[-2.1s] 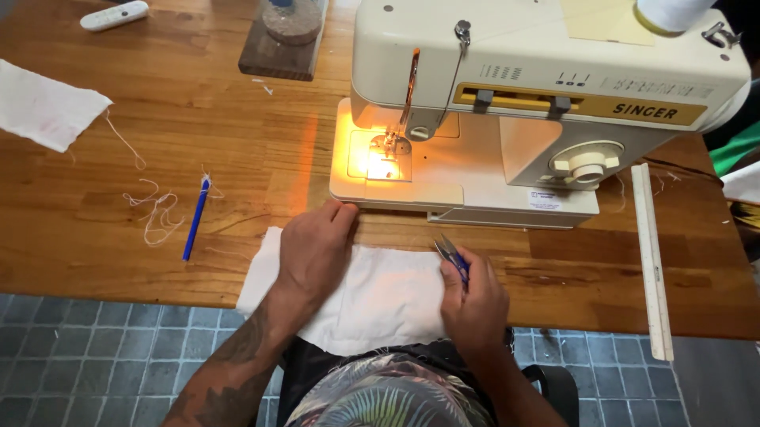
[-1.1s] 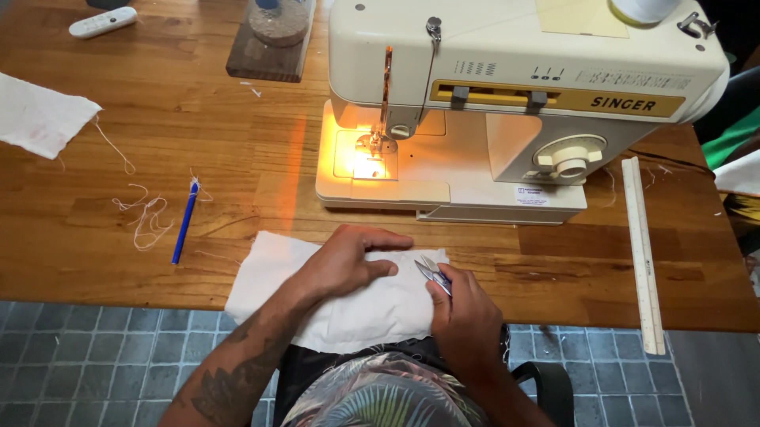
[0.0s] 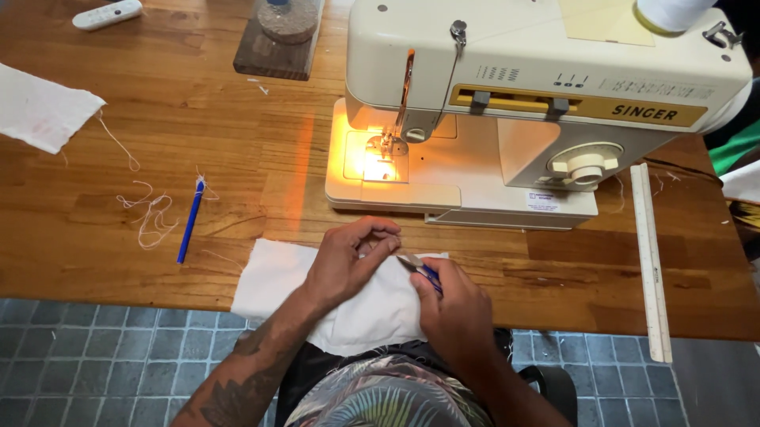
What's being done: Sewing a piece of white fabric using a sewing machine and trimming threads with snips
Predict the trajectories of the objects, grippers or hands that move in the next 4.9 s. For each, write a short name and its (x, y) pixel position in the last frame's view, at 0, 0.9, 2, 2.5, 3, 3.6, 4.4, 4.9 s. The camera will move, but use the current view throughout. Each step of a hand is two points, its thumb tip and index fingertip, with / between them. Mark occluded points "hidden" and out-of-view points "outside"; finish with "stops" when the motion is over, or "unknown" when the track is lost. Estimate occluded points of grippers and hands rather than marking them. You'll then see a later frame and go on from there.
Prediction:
white fabric piece: (350, 301) (354, 300) (364, 278) stops
blue thread snips: (425, 273) (459, 263) (472, 257) stops
left hand: (396, 242)/(398, 232) (367, 240)/(366, 232) (339, 273)/(332, 224) stops
right hand: (418, 278)/(424, 265) (438, 268)/(465, 264) (473, 262)/(480, 260) stops

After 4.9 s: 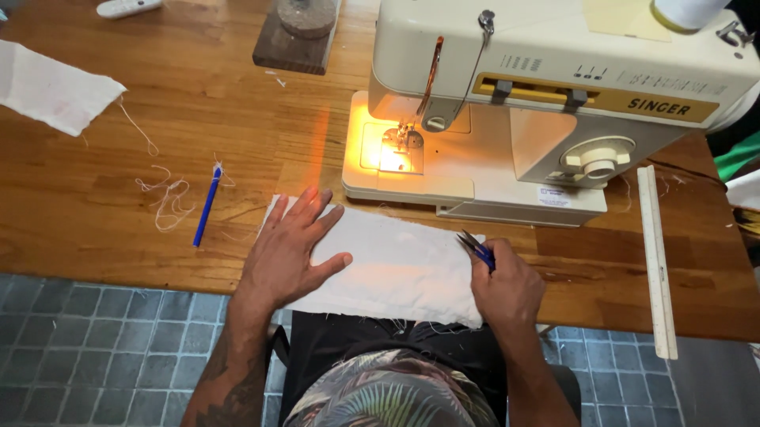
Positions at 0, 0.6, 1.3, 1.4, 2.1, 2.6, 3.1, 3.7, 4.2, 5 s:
white fabric piece: (375, 262) (376, 261) (375, 263) (376, 262) (375, 263) (376, 262) (374, 266) (390, 274) (388, 217) (401, 180)
blue thread snips: (481, 251) (481, 251) (480, 251) (481, 251) (480, 251) (481, 250) (492, 255) (490, 247) (542, 237) (542, 237)
left hand: (349, 258)/(342, 210) (350, 258)/(342, 210) (350, 259)/(342, 211) (351, 258)/(343, 210) (351, 258)/(342, 211) (350, 259)/(341, 210) (316, 242)/(296, 210) (361, 247)/(352, 239) (358, 156)/(359, 161) (402, 185)/(391, 161)
right hand: (484, 258)/(487, 253) (484, 255)/(487, 252) (484, 256)/(486, 253) (484, 256)/(487, 253) (485, 256)/(488, 251) (486, 257)/(488, 251) (469, 256)/(498, 253) (475, 243)/(484, 228) (433, 185)/(443, 169) (411, 173)/(409, 161)

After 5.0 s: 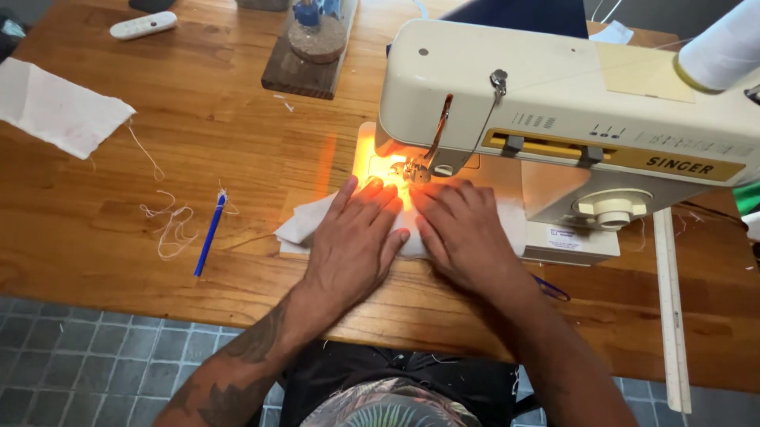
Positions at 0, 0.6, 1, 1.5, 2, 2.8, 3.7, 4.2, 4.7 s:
white fabric piece: (406, 225) (409, 227) (410, 220) (415, 220) (412, 215) (404, 216) (405, 218) (413, 212) (416, 213)
left hand: (407, 231)/(397, 205) (418, 227)/(399, 186) (417, 222)/(399, 182) (419, 221)/(399, 180) (421, 220)/(395, 179) (342, 191)/(328, 212) (314, 202)/(308, 178) (401, 238)/(388, 188) (406, 240)/(390, 190)
right hand: (417, 220)/(415, 207) (429, 203)/(449, 214) (455, 190)/(463, 200) (455, 193)/(456, 197) (448, 188)/(451, 183) (459, 236)/(464, 215) (443, 242)/(470, 214) (424, 255)/(448, 195) (432, 251)/(451, 200)

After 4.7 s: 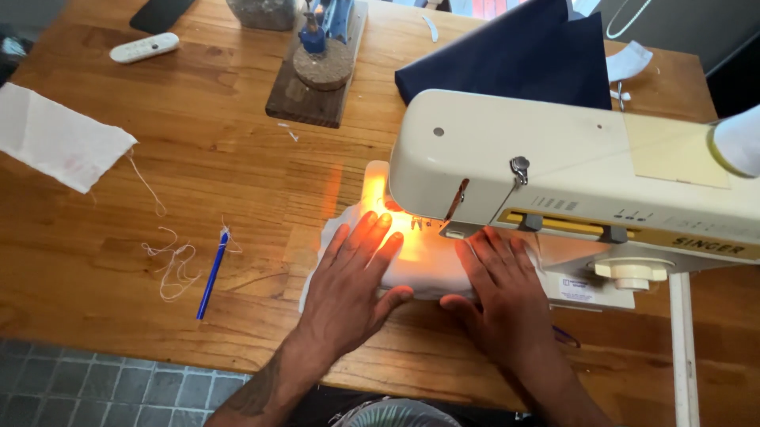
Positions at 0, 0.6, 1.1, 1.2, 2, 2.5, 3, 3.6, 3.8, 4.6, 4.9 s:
white fabric piece: (425, 261) (420, 257) (420, 256) (420, 256) (421, 255) (422, 255) (418, 257) (420, 253) (419, 252) (421, 245) (421, 239)
left hand: (414, 292)/(399, 238) (395, 272)/(390, 226) (395, 272)/(389, 226) (392, 268)/(388, 226) (393, 266)/(390, 225) (397, 266)/(390, 225) (404, 299)/(398, 259) (408, 293)/(399, 252) (407, 290)/(400, 249) (406, 274)/(400, 232) (401, 269)/(399, 224)
right hand: (441, 299)/(462, 246) (449, 277)/(465, 238) (450, 279)/(464, 239) (451, 278)/(464, 239) (447, 277)/(462, 237) (446, 277)/(462, 237) (424, 299)/(436, 264) (426, 291)/(440, 256) (426, 289)/(440, 252) (424, 285)/(434, 251) (429, 281)/(436, 250)

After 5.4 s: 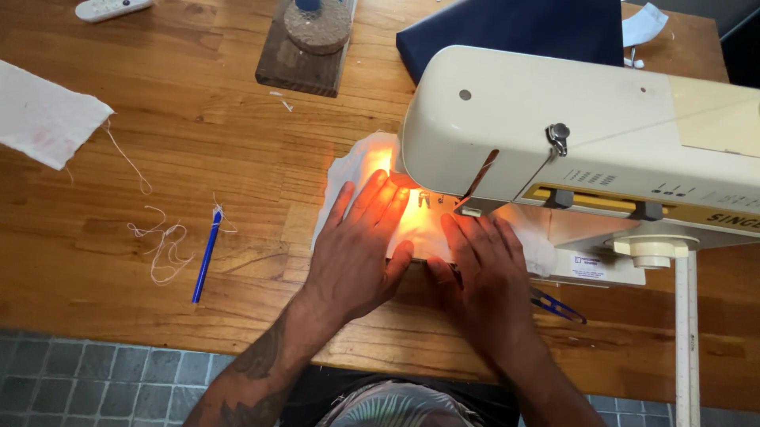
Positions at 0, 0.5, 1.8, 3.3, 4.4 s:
white fabric piece: (429, 215) (428, 209) (432, 201) (429, 197) (418, 204)
left hand: (407, 250)/(405, 196) (411, 235)/(405, 187) (413, 225)/(399, 190) (437, 263)/(435, 222) (429, 264)/(432, 223)
right hand: (436, 258)/(448, 223) (428, 262)/(450, 213) (433, 277)/(452, 231) (593, 281)/(614, 266) (657, 257)/(680, 239)

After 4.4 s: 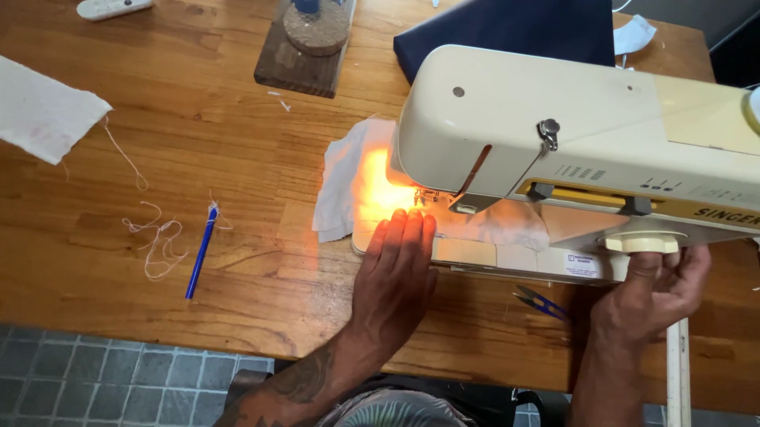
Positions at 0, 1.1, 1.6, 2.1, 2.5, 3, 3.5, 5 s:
white fabric piece: (416, 199) (418, 204) (425, 207) (425, 215) (426, 219) (427, 224) (426, 232) (426, 240)
left hand: (426, 260)/(429, 218) (416, 271)/(427, 229) (466, 304)/(446, 199) (457, 324)/(447, 221) (455, 330)/(447, 226) (483, 307)/(449, 205) (475, 320)/(443, 217) (463, 325)/(430, 236)
right hand: (650, 253)/(672, 237) (649, 251)/(683, 231) (649, 251)/(683, 230) (652, 252)/(687, 230) (651, 255)/(689, 230) (650, 249)/(692, 228) (650, 255)/(689, 233) (570, 329)/(599, 294)

